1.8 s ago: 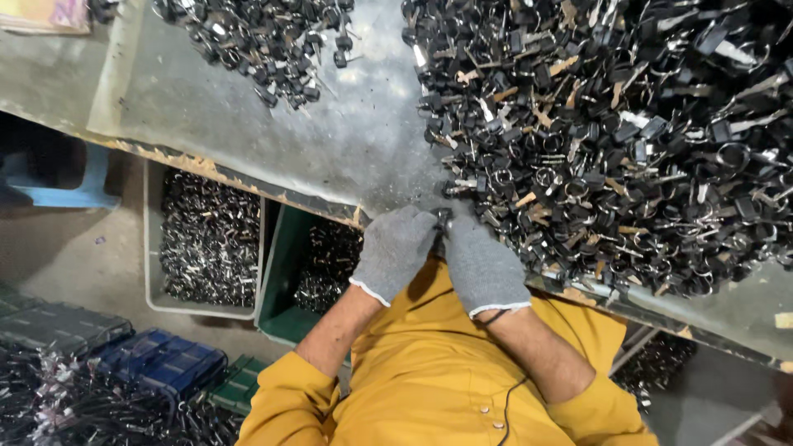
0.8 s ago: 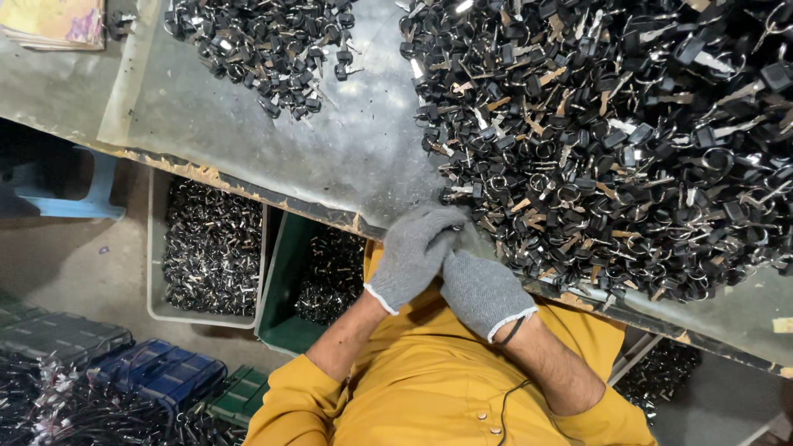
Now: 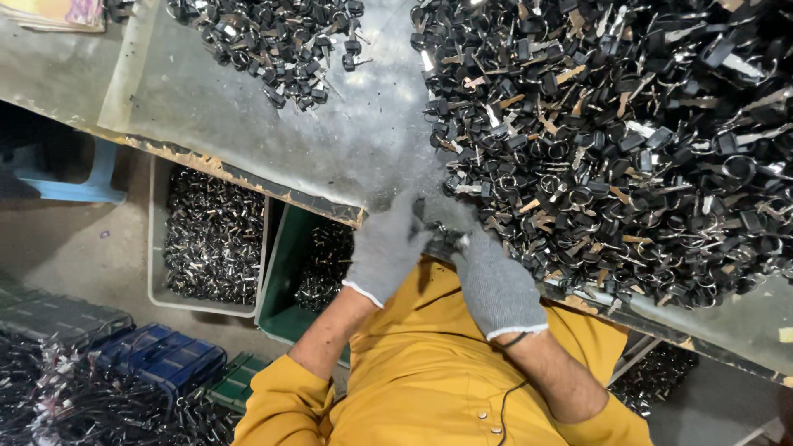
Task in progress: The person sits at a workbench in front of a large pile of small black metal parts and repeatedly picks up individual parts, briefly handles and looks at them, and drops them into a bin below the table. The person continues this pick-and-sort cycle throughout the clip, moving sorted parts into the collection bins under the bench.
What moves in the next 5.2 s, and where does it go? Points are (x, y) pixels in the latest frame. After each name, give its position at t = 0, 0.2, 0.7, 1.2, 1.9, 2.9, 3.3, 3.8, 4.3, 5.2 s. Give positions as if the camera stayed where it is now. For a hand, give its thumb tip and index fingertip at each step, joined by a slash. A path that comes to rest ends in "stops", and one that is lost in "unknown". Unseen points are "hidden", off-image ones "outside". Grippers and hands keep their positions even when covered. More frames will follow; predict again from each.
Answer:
black-headed keys on a ring: (439, 232) (433, 237) (437, 224) (442, 224) (444, 232) (445, 228) (447, 229) (407, 208) hidden hidden
left hand: (428, 234)/(417, 193) (426, 236)/(428, 224) (430, 237)/(429, 225) (430, 239)/(429, 229) (434, 237)/(436, 227) (435, 244)/(426, 244) (433, 244)/(425, 249) (412, 202)/(409, 200) (442, 185)/(435, 165) (454, 200)/(448, 198)
right hand: (456, 259)/(473, 253) (446, 265)/(463, 256) (451, 255)/(467, 232) (443, 253)/(453, 205) (456, 259)/(467, 246) (458, 259)/(464, 215) (457, 254)/(463, 221) (455, 251)/(462, 210) (459, 239)/(477, 230) (461, 248)/(477, 232)

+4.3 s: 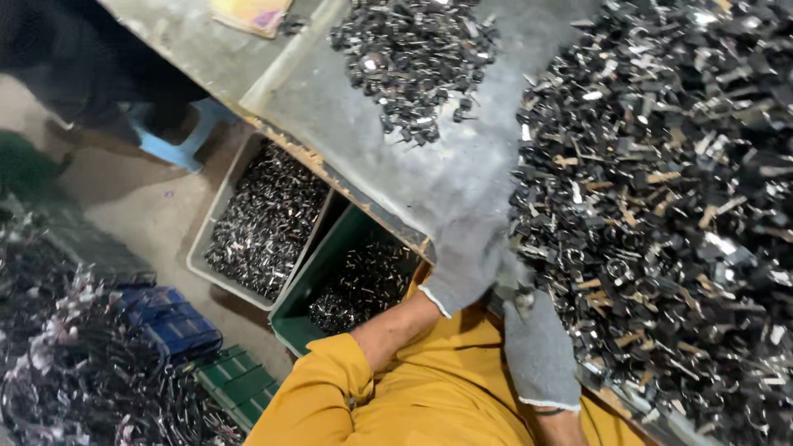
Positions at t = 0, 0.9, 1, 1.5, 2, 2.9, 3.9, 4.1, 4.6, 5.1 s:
black-headed keys on a ring: hidden hidden (513, 226) (503, 234) (520, 273) (505, 283) (502, 288) (506, 287) stops
left hand: (507, 247)/(505, 227) (515, 264)/(511, 261) (517, 273)/(516, 269) (496, 255)/(488, 216) (500, 285)/(506, 273) (490, 297)/(489, 293) (485, 293)/(484, 283) (482, 295)/(484, 290) (486, 293)/(492, 283) (480, 293)/(496, 285)
right hand: (506, 302)/(524, 300) (505, 312)/(523, 303) (503, 313)/(521, 307) (494, 331)/(519, 302) (504, 315)/(524, 314) (503, 307)/(513, 305) (493, 313)/(511, 313) (503, 310)/(515, 311) (503, 315)/(516, 315) (497, 315)/(506, 313)

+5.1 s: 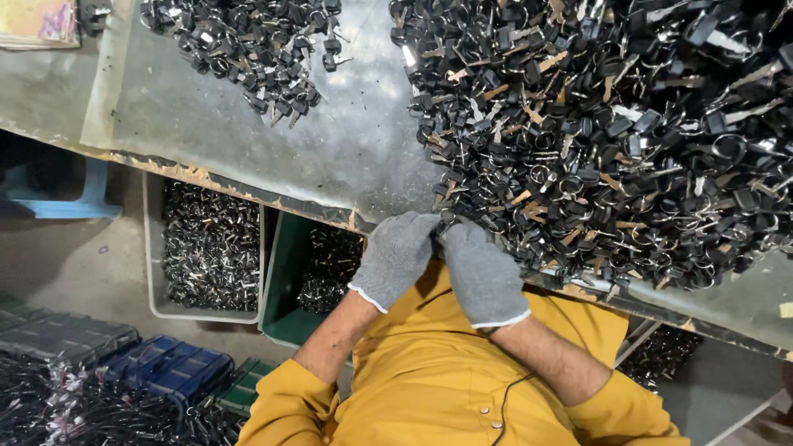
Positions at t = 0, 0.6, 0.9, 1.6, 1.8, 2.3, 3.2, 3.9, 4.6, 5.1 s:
black-headed keys on a ring: (444, 222) (295, 123) stops
black-headed keys on a ring: hidden hidden (430, 200) (438, 215) (440, 214) (441, 228) (435, 223) (441, 223) (437, 228) (437, 230)
left hand: (424, 233)/(435, 219) (426, 194)/(421, 163) (425, 217)/(418, 192) (427, 228)/(427, 220) (427, 228)/(427, 220) (430, 235)/(434, 217) (427, 231)/(427, 221) (427, 231)/(431, 221) (420, 232)/(436, 215) (428, 233)/(422, 231)
right hand: (448, 247)/(457, 240) (438, 255)/(448, 223) (452, 243)/(471, 235) (449, 237)/(460, 235) (449, 244)/(464, 236) (448, 252)/(453, 234) (439, 247)/(448, 229) (451, 240)/(457, 236) (440, 243)/(451, 238) (455, 253)/(461, 240)

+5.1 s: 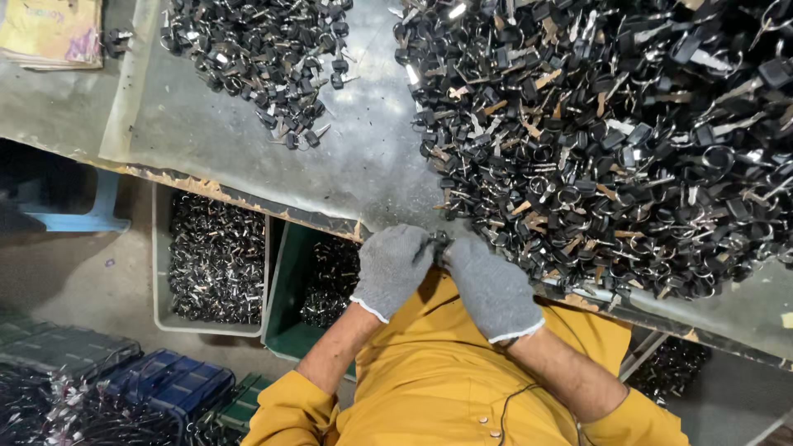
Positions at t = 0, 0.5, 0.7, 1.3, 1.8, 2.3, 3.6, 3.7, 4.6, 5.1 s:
black-headed keys on a ring: (440, 242) (446, 239) (445, 235) (441, 241) (361, 177) hidden hidden hidden hidden hidden
left hand: (431, 244)/(425, 243) (434, 251)/(426, 255) (431, 251)/(427, 251) (432, 257)/(425, 260) (391, 205)/(375, 194) (429, 239)/(425, 224) (427, 238)/(430, 228) (430, 241)/(433, 233) (423, 241)/(436, 225) (428, 241)/(428, 236)
right hand: (458, 265)/(464, 252) (454, 253)/(469, 249) (453, 256)/(466, 234) (448, 266)/(455, 241) (453, 262)/(460, 215) (449, 258)/(457, 239) (452, 247)/(464, 247) (455, 249)/(462, 248) (451, 251)/(463, 234) (444, 254)/(461, 238)

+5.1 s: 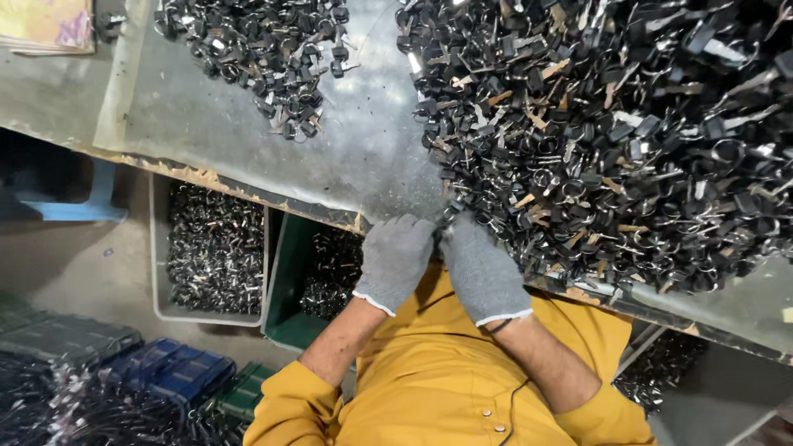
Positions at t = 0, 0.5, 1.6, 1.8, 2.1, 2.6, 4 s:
black-headed keys on a ring: hidden hidden (447, 191) (447, 201) (442, 221) (440, 222) (443, 215)
left hand: (428, 234)/(429, 228) (428, 241)/(440, 225) (437, 198)/(434, 174) (429, 216)/(440, 193) (426, 233)/(418, 205) (423, 236)/(428, 226) (431, 209)/(450, 187)
right hand: (445, 247)/(462, 230) (448, 248)/(461, 247) (453, 249)/(468, 239) (452, 253)/(465, 230) (451, 245)/(465, 229) (447, 246)/(457, 225) (431, 254)/(447, 247)

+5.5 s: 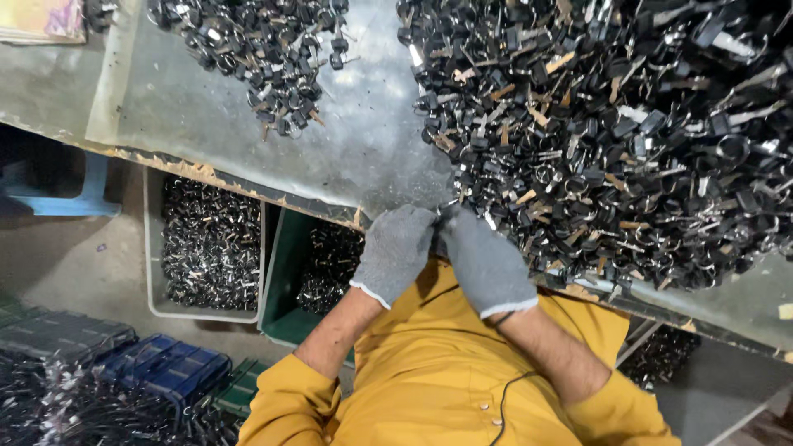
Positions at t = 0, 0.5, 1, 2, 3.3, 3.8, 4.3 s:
black-headed keys on a ring: (444, 216) (443, 225) (437, 231) hidden hidden hidden hidden
black-headed keys on a ring: hidden hidden hidden (458, 222) (449, 225) (445, 228) (445, 231)
left hand: (427, 228)/(431, 220) (429, 230)/(422, 230) (425, 236)/(422, 237) (450, 232)/(453, 223) (440, 230)/(439, 218) (433, 233)/(437, 222) (432, 234)/(444, 219)
right hand: (444, 234)/(459, 229) (449, 242)/(465, 238) (434, 243)/(446, 229) (464, 250)/(479, 248) (465, 251)/(466, 244) (455, 243)/(463, 237) (448, 245)/(460, 238)

